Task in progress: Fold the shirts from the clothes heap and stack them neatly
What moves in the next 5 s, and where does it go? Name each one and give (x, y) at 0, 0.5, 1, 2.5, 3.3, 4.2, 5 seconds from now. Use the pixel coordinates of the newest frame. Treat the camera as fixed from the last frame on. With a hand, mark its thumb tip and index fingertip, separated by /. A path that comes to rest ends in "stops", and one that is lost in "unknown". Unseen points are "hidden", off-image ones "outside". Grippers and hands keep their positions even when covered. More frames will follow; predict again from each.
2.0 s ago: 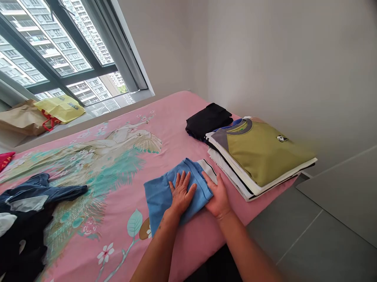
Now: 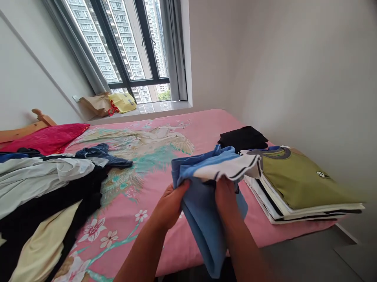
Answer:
blue polo shirt with white collar: (209, 196) (191, 210) (191, 216) (191, 225) (190, 224) (191, 226) (191, 227)
left hand: (190, 178)/(198, 176) (171, 224)/(171, 222) (176, 248)/(175, 239) (181, 195)/(183, 194) (190, 226)/(192, 225) stops

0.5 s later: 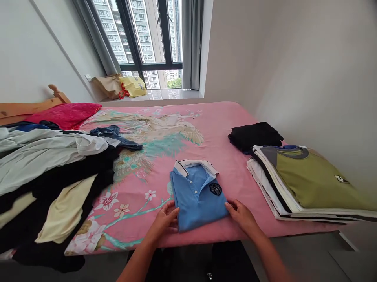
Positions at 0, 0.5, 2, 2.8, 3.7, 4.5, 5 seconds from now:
blue polo shirt with white collar: (198, 196) (198, 201) (197, 209) stops
left hand: (179, 206)/(178, 204) (182, 227)/(181, 219) (189, 181)/(191, 181) (196, 210)/(198, 210) (197, 209)/(197, 211) (195, 209)/(197, 212) (193, 209)/(194, 212)
right hand: (227, 202)/(227, 201) (221, 215)/(221, 211) (202, 180)/(202, 180) (202, 208)/(202, 210) (203, 208)/(203, 209) (202, 211)/(200, 210) (202, 211)/(199, 210)

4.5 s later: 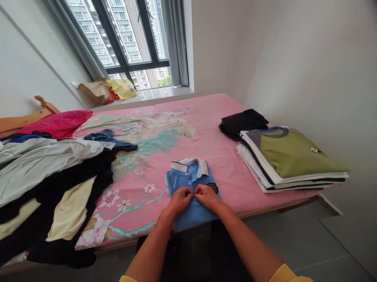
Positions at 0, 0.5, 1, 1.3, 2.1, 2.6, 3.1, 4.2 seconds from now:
left hand: (191, 194)/(192, 196) (189, 195)/(191, 197) (189, 195)/(189, 198) (190, 197)/(190, 199) (190, 195)/(187, 198) (186, 185)/(188, 180) (186, 184)/(186, 183) (186, 184)/(184, 182)
right hand: (197, 195)/(196, 195) (197, 196)/(194, 195) (196, 196)/(194, 196) (196, 196)/(194, 195) (193, 187)/(195, 191) (192, 184)/(193, 185) (191, 183)/(190, 185) unknown

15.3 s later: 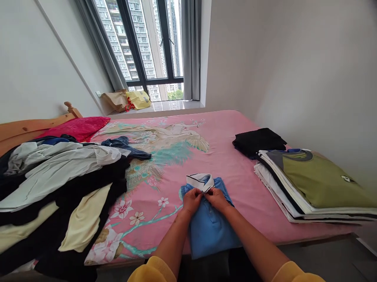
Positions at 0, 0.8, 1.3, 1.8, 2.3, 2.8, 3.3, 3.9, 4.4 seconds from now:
left hand: (200, 194)/(201, 195) (200, 193)/(200, 194) (201, 193)/(199, 190) (200, 193)/(199, 189) (201, 193)/(200, 191) (190, 182)/(196, 174) unknown
right hand: (204, 193)/(204, 195) (205, 195)/(204, 195) (205, 195)/(204, 193) (205, 195)/(205, 194) (204, 190)/(206, 194) (215, 178)/(214, 181) (209, 177)/(204, 174) (214, 176)/(210, 175) (211, 176)/(208, 173)

